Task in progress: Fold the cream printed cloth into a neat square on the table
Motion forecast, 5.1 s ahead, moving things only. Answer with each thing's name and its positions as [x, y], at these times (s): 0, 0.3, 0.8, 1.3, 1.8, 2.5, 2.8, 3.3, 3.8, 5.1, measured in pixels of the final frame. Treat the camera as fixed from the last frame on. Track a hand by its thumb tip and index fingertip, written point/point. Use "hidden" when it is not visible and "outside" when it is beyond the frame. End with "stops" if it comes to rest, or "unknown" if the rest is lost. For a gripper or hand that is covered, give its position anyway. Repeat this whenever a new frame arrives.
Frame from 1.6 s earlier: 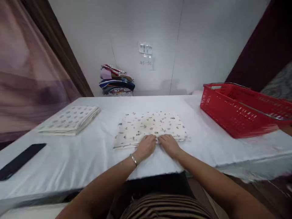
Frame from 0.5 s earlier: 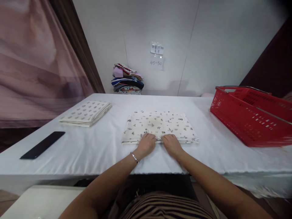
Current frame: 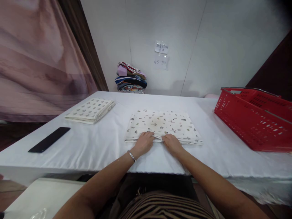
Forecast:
left hand: [152, 142]/[155, 140] [152, 140]/[154, 139] [151, 142]/[155, 141] [153, 143]/[156, 143] [153, 143]/[153, 146] [153, 143]/[154, 144] [154, 144]/[154, 145] [154, 144]/[154, 146] [154, 144]/[154, 147] [153, 144]/[156, 141]
right hand: [164, 141]/[162, 140] [164, 141]/[162, 139] [164, 142]/[162, 139] [164, 142]/[162, 140] [163, 143]/[160, 138] [163, 143]/[161, 142] [163, 144]/[162, 146] [163, 144]/[163, 146] [162, 145]/[164, 147] [157, 144]/[156, 144]

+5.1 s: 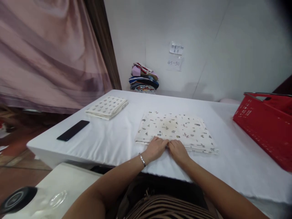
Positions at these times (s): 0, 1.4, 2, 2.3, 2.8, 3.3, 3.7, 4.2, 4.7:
left hand: [165, 145]/[168, 144] [140, 140]/[137, 136] [137, 143]/[137, 138] [137, 143]/[135, 140] [137, 142]/[136, 140] [136, 144]/[136, 141] [136, 139]/[136, 140] [136, 139]/[135, 139] [143, 135]/[144, 130]
right hand: [169, 146]/[168, 146] [168, 147]/[165, 145] [168, 147]/[165, 147] [168, 147]/[165, 148] [140, 141]/[138, 139] [139, 139]/[136, 140] [139, 142]/[136, 143] [149, 146]/[147, 147] [174, 140]/[169, 133]

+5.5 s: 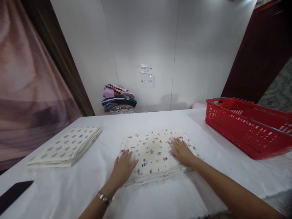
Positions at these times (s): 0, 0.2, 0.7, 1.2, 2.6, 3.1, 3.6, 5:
cream cloth with small mixed prints: [156, 154] [157, 155] [156, 156] [157, 156] [157, 155] [157, 146] stops
left hand: [135, 162]/[132, 153] [141, 147]/[137, 140] [140, 145]/[134, 139] [140, 145]/[134, 139] [129, 133]/[124, 133] [131, 132]/[125, 129] [126, 157]/[123, 149] [139, 166]/[140, 168]
right hand: [171, 152]/[171, 142] [155, 145]/[157, 137] [159, 139]/[160, 133] [171, 135]/[172, 131] [178, 128]/[180, 126] [175, 127]/[179, 123] [189, 143]/[192, 136] [155, 164]/[153, 162]

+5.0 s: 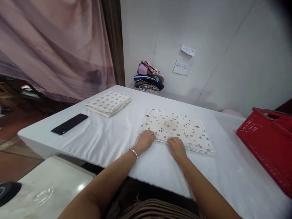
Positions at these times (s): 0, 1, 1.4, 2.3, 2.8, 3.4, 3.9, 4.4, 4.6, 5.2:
right hand: [169, 143]/[167, 141] [164, 141]/[162, 138] [164, 139]/[162, 138] [165, 140]/[163, 138] [165, 144]/[162, 142] [164, 142]/[162, 142] [163, 142]/[162, 143] [163, 142]/[162, 143] [163, 142]/[162, 143] [159, 142]/[158, 141]

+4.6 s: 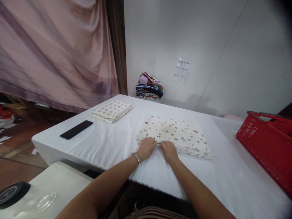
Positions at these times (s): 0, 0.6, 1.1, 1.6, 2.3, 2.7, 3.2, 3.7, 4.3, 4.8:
left hand: [155, 145]/[155, 147] [153, 144]/[154, 145] [140, 143]/[144, 142] [137, 142]/[140, 140] [138, 143]/[138, 141] [138, 142]/[137, 141] [136, 143]/[139, 138] [135, 143]/[139, 139] [136, 143]/[140, 139] [145, 143]/[147, 144]

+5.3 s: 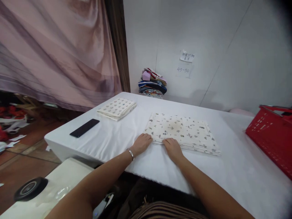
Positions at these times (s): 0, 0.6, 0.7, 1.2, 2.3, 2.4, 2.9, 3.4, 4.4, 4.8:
left hand: [151, 141]/[152, 143] [161, 142]/[163, 142] stops
right hand: [166, 144]/[162, 142] [166, 144]/[164, 141] [170, 144]/[167, 141] [231, 153]/[227, 151] unknown

